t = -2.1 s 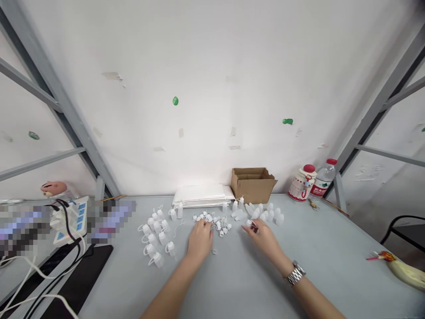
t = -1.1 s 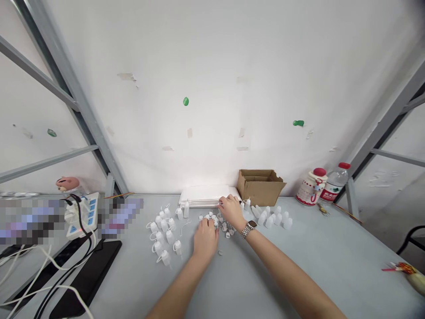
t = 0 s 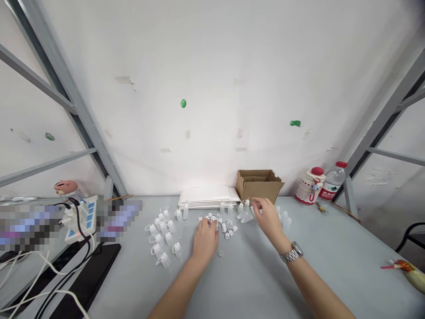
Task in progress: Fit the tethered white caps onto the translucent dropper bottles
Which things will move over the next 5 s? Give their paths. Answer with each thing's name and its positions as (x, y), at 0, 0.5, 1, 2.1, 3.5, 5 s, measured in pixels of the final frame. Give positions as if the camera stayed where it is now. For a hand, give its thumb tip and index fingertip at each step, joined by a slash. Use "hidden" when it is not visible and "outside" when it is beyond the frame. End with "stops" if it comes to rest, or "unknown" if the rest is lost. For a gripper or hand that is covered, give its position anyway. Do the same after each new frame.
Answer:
translucent dropper bottle: (246, 218) (246, 219) (243, 220) (226, 230) (228, 228) (229, 230)
thin white tether ring: (220, 253) (220, 253) (221, 254) (220, 227) (223, 225) (224, 224)
left hand: (214, 230)/(216, 224) (213, 228)/(216, 225) (224, 262)/(221, 252) (222, 222)/(224, 221) (223, 223)/(227, 220) (224, 225)/(229, 222)
right hand: (255, 204)/(251, 201) (254, 221)/(247, 224) (246, 222)/(242, 221) (226, 233)/(225, 234) (227, 232)/(227, 231) (228, 234)/(229, 235)

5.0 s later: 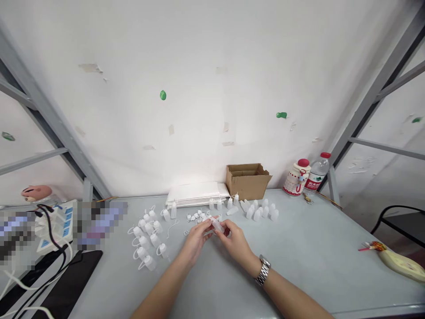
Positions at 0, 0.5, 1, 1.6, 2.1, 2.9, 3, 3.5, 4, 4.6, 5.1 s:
translucent dropper bottle: (217, 226) (215, 231) (216, 227) (217, 228) (217, 231) (218, 223) (218, 225) (233, 208) (228, 214) (214, 229) (213, 232)
white tethered cap: hidden hidden hidden hidden hidden hidden hidden (216, 231) (212, 232) (205, 219) (204, 218)
white tethered cap: hidden hidden hidden hidden hidden hidden hidden (220, 228) (219, 241) (213, 249) (218, 260)
left hand: (211, 222)/(217, 218) (212, 222)/(219, 222) (210, 222)/(220, 219) (209, 222)/(220, 219) (211, 222)/(220, 223) (214, 222)/(217, 220) (213, 221)/(216, 223) (219, 231)/(220, 225) (212, 232)/(217, 230) (204, 215)/(205, 214) (204, 217)/(203, 215)
right hand: (216, 230)/(217, 231) (216, 230)/(218, 237) (219, 226)/(216, 231) (219, 225)/(214, 232) (219, 229)/(213, 235) (216, 227)/(220, 226) (215, 229)/(220, 228) (231, 210)/(233, 212) (225, 215)/(228, 217) (218, 226)/(210, 234) (212, 231)/(214, 238)

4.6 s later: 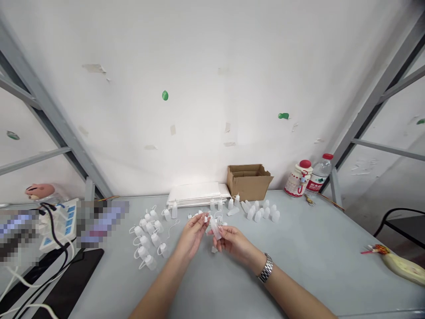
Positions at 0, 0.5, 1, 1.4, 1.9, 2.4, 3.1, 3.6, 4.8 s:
translucent dropper bottle: (215, 229) (214, 232) (211, 243) (213, 229) (216, 231) (218, 230) (217, 230) (216, 231) (217, 226)
white tethered cap: (206, 219) (205, 219) (203, 217) (207, 221) (211, 223) (213, 223) (211, 224) (211, 226) (212, 223)
white tethered cap: (214, 250) (218, 261) (216, 258) (214, 244) (203, 255) (211, 244) (198, 246) (206, 254) (205, 255)
left hand: (205, 216)/(206, 215) (205, 217)/(204, 215) (201, 216)/(199, 214) (207, 218)/(205, 217) (210, 219)/(210, 219) stops
right hand: (219, 227)/(211, 235) (213, 231)/(214, 238) (214, 243)/(216, 251) (214, 233)/(216, 234) (218, 227)/(215, 236) (220, 223)/(213, 235) (220, 224)/(213, 237) (220, 224)/(212, 238) (219, 225)/(219, 231)

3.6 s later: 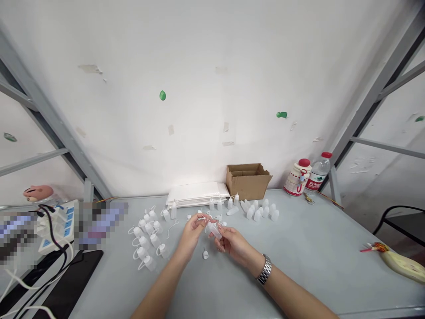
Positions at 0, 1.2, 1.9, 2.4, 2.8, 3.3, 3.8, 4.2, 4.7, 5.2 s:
translucent dropper bottle: (215, 231) (216, 226) (216, 226) (214, 226) (217, 229) (219, 223) (219, 222) (222, 218) (218, 225) (219, 225)
white tethered cap: (210, 226) (211, 223) (210, 223) (211, 222) (212, 224) (215, 216) (215, 216) (218, 213) (210, 221) (211, 222)
white tethered cap: (205, 254) (204, 255) (198, 242) (202, 238) (208, 240) (204, 238) (202, 241) (201, 239) stops
left hand: (209, 218)/(209, 218) (209, 220)/(211, 218) (209, 221)/(211, 219) (210, 221)/(211, 219) (211, 221)/(212, 222) (213, 223)/(214, 223) (210, 223)/(213, 226) (210, 220)/(212, 220) (197, 214)/(200, 210) (204, 215)/(207, 209)
right hand: (219, 224)/(211, 238) (218, 225)/(218, 230) (219, 220)/(216, 236) (217, 226)/(216, 236) (215, 228)/(216, 234) (223, 220)/(217, 231) (222, 219)/(219, 229) (224, 217)/(224, 226) (217, 225)/(218, 229) (218, 226)/(218, 229)

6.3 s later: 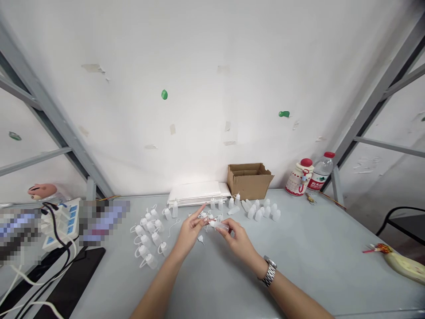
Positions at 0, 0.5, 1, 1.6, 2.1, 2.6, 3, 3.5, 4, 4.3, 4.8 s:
translucent dropper bottle: (220, 226) (218, 226) (239, 217) (235, 217) stops
translucent dropper bottle: (252, 212) (252, 212) (252, 212) (252, 212) (252, 212) (251, 214) (251, 213) (251, 214) (247, 221) (235, 227) (222, 234)
white tethered cap: (212, 222) (212, 220) (203, 217) (199, 217) hidden hidden hidden hidden hidden hidden hidden
left hand: (208, 217)/(205, 202) (210, 217)/(214, 215) (203, 216)/(205, 212) (200, 217)/(200, 219) (211, 229)/(214, 224) (212, 231)/(214, 232) (212, 232)/(215, 232) (211, 229)/(215, 226) (206, 219)/(208, 223) (205, 213)/(204, 221) (203, 213)/(204, 221)
right hand: (218, 228)/(219, 230) (216, 229)/(214, 228) (238, 219)/(239, 221) (239, 207)/(242, 208) (252, 207)/(252, 208) (252, 210)/(252, 211) (251, 212)/(251, 212) (251, 216)/(250, 214) (249, 227)/(247, 226) (233, 232)/(235, 230) (215, 243)/(217, 244)

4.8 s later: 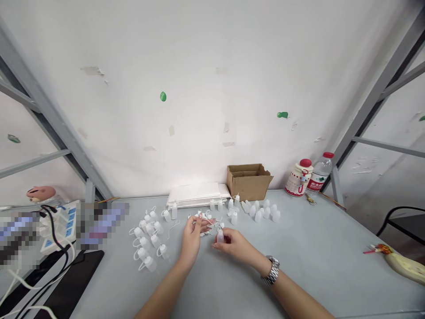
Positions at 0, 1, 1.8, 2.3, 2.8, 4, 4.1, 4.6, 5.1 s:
translucent dropper bottle: (220, 236) (216, 229) (218, 226) (218, 226) (216, 227) (216, 228) stops
left hand: (202, 215)/(203, 222) (212, 223)/(214, 217) (211, 224)/(216, 216) (212, 223)/(217, 217) (212, 229)/(218, 220) (210, 223)/(220, 219) (211, 224)/(220, 219) (212, 224)/(220, 221) (213, 223)/(220, 225)
right hand: (214, 245)/(216, 246) (213, 235)/(212, 236) (218, 232)/(215, 231) (217, 233)/(215, 231) (216, 233)/(214, 235) (218, 234)/(216, 239) (218, 234)/(216, 239) (217, 236)/(217, 243) (216, 235)/(217, 244)

